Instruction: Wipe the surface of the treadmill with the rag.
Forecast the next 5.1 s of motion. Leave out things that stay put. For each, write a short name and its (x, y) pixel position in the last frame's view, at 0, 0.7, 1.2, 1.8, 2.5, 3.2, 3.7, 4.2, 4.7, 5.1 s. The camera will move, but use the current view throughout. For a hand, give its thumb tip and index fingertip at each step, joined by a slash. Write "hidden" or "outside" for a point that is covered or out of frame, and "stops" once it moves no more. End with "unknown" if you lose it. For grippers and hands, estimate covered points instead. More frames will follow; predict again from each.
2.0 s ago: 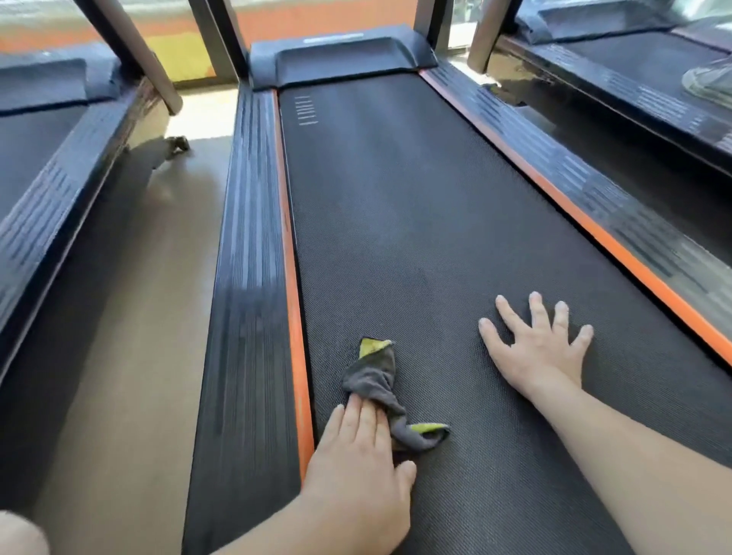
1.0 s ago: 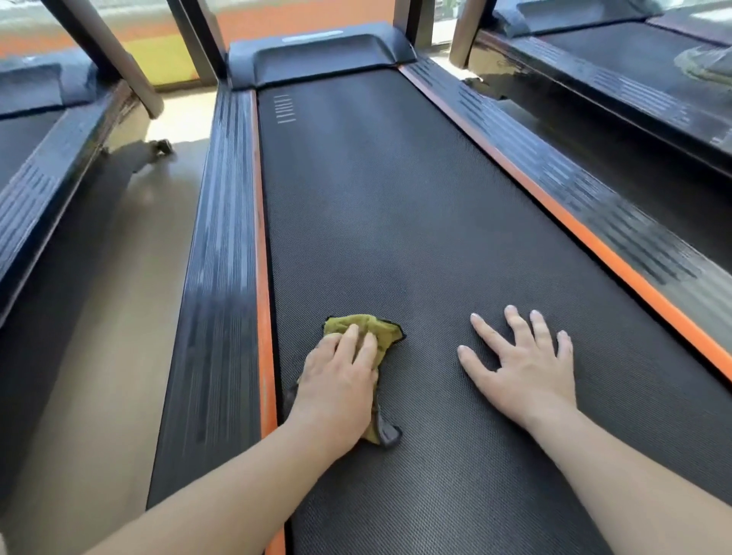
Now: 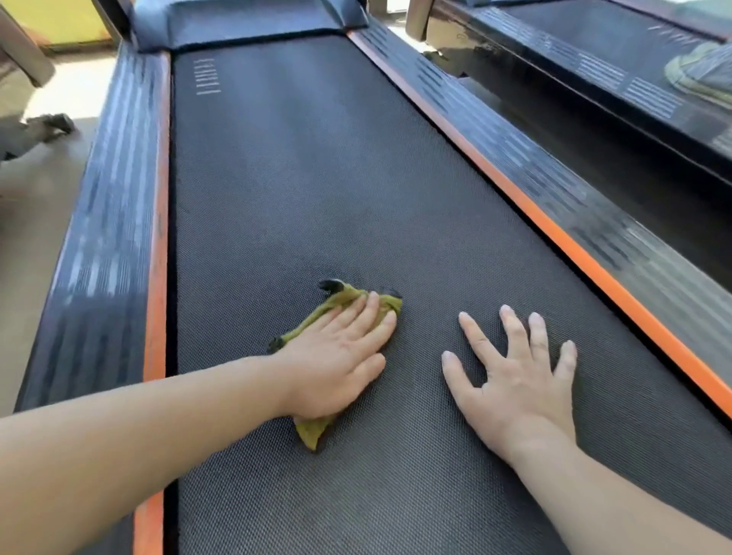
yellow-green and gray rag: (335, 347) (338, 341) (364, 400) (416, 380) (451, 404) (437, 379) (432, 314) (475, 385) (428, 331) (447, 334)
left hand: (383, 355)/(396, 310) (368, 330)/(378, 290) (405, 398)/(410, 336) (456, 371)/(480, 330) (493, 399)/(523, 358) (480, 383)/(496, 333) (482, 303)/(473, 262) (524, 381)/(543, 335) (475, 321)/(470, 277) (492, 333)/(505, 297)
right hand: (449, 353)/(467, 309) (449, 351)/(465, 310) (491, 381)/(508, 325) (547, 414)/(551, 365) (557, 415)/(553, 369) (544, 414)/(551, 365) (540, 413)/(549, 367) (548, 409)/(551, 374) (562, 409)/(567, 365) (650, 473)/(625, 412)

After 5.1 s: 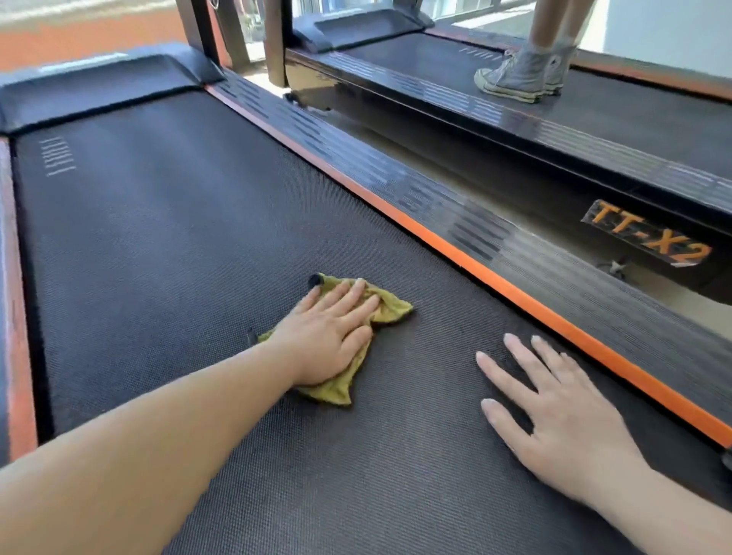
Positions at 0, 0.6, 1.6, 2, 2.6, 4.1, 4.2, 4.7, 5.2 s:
yellow-green and gray rag: (334, 335) (402, 312) (433, 378) (443, 402) (448, 367) (509, 436) (548, 490) outside (360, 526)
left hand: (368, 322)/(376, 288) (427, 305)/(439, 274) (477, 372)/(478, 322) (486, 406)/(499, 356) (493, 351)/(472, 310) (532, 434)/(503, 373) (593, 516)/(552, 437) outside/(444, 515) (323, 514)/(293, 469)
right hand: (491, 390)/(477, 350) (490, 401)/(484, 361) (497, 390)/(488, 354) (505, 389)/(511, 348) (681, 413)/(659, 374) (678, 429)/(658, 372) (680, 431)/(659, 371) (572, 423)/(571, 375) (478, 430)/(485, 403)

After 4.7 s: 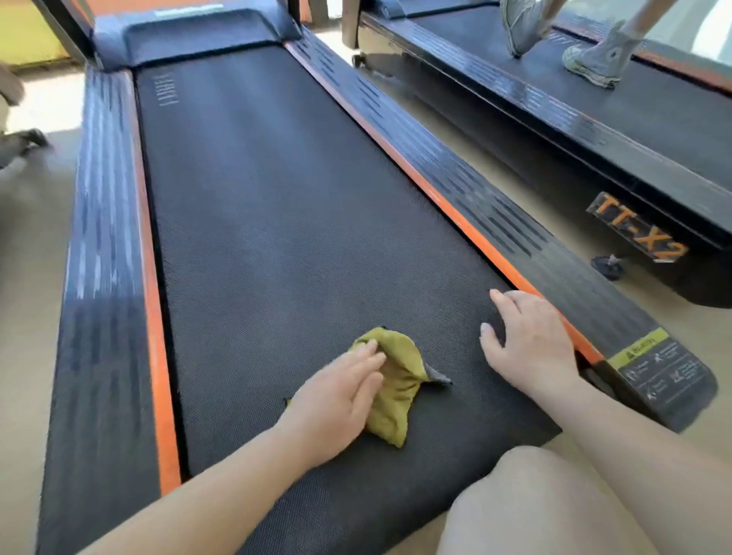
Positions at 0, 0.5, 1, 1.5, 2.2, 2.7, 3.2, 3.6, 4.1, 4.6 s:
yellow-green and gray rag: (377, 386) (332, 345) (311, 289) (322, 314) (262, 386) (256, 380) (225, 434) (223, 477) (257, 459) (264, 404)
left hand: (376, 374)/(381, 346) (313, 334)/(300, 305) (340, 306)/(338, 275) (330, 333)/(348, 303) (266, 449)/(302, 394) (267, 400)/(270, 360) (257, 481)/(264, 420) (277, 538)/(262, 465) (256, 457)/(264, 416) (265, 363)/(264, 337)
right hand: (485, 324)/(500, 300) (423, 319)/(437, 311) (408, 322)/(431, 306) (373, 327)/(409, 284) (371, 323)/(406, 285) (376, 345)/(403, 312) (381, 349)/(406, 316) (385, 351)/(405, 321) (348, 382)/(360, 345) (423, 346)/(432, 313)

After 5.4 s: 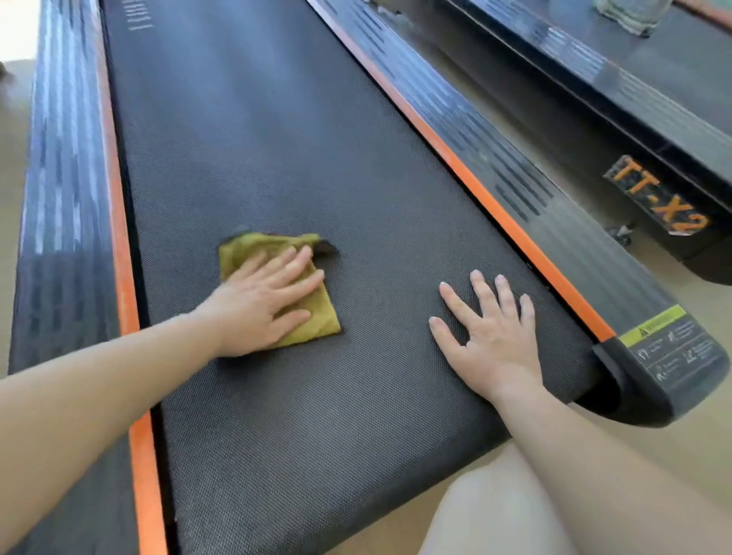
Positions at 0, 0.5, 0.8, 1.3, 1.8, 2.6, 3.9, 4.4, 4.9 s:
yellow-green and gray rag: (278, 288) (312, 298) (356, 330) (220, 340) (225, 416) (264, 438) (450, 300) (400, 335) (423, 384)
left hand: (306, 311)/(319, 271) (331, 313)/(348, 276) (356, 367)/(386, 337) (252, 372)/(262, 325) (271, 461)/(274, 402) (258, 416)/(266, 370) (328, 329)/(314, 290) (290, 323)/(286, 278) (271, 341)/(268, 296)
right hand: (436, 319)/(444, 284) (437, 319)/(446, 284) (437, 318)/(447, 282) (437, 319)/(449, 286) (323, 404)/(316, 345) (325, 389)/(326, 345) (399, 318)/(415, 272) (357, 340)/(361, 302) (390, 395)/(406, 353)

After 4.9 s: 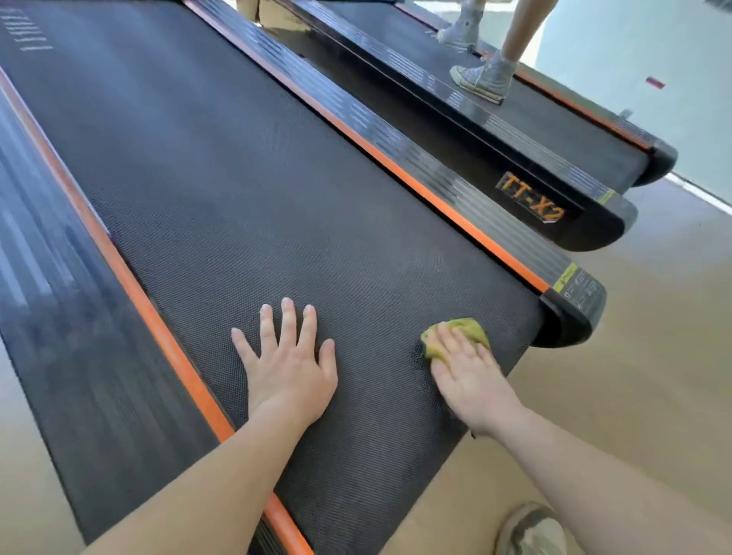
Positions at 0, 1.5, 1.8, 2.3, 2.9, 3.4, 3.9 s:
yellow-green and gray rag: (455, 343) (469, 315) (462, 330) (479, 324) (515, 317) (468, 305) (407, 339)
right hand: (435, 358)/(431, 326) (437, 311)/(443, 282) (436, 342)/(430, 306) (473, 329)/(467, 300) (508, 302)/(512, 286) (449, 317)/(444, 291) (366, 357)/(354, 325)

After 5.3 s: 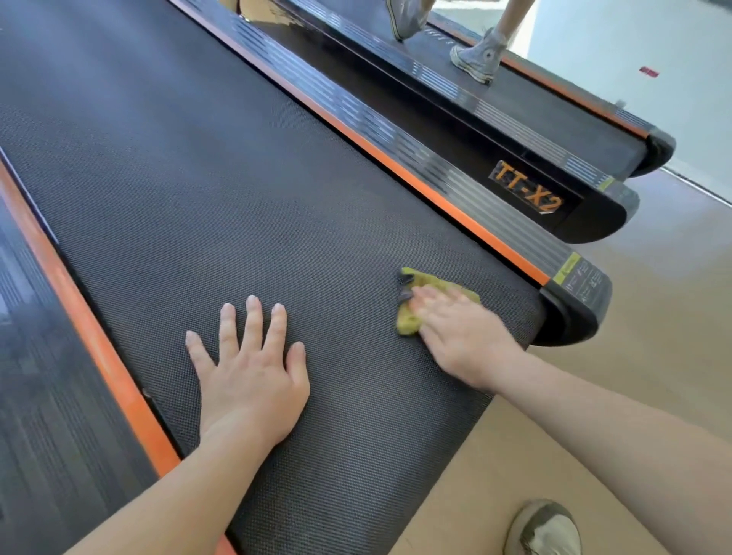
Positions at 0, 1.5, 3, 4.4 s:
yellow-green and gray rag: (432, 303) (446, 400) (485, 346) (481, 332)
left hand: (296, 340)/(275, 298) (261, 494)/(262, 432) (359, 406)/(332, 351) (359, 411)/(333, 355)
right hand: (425, 321)/(415, 291) (422, 416)/(427, 373) (469, 364)/(466, 326) (438, 327)/(448, 304)

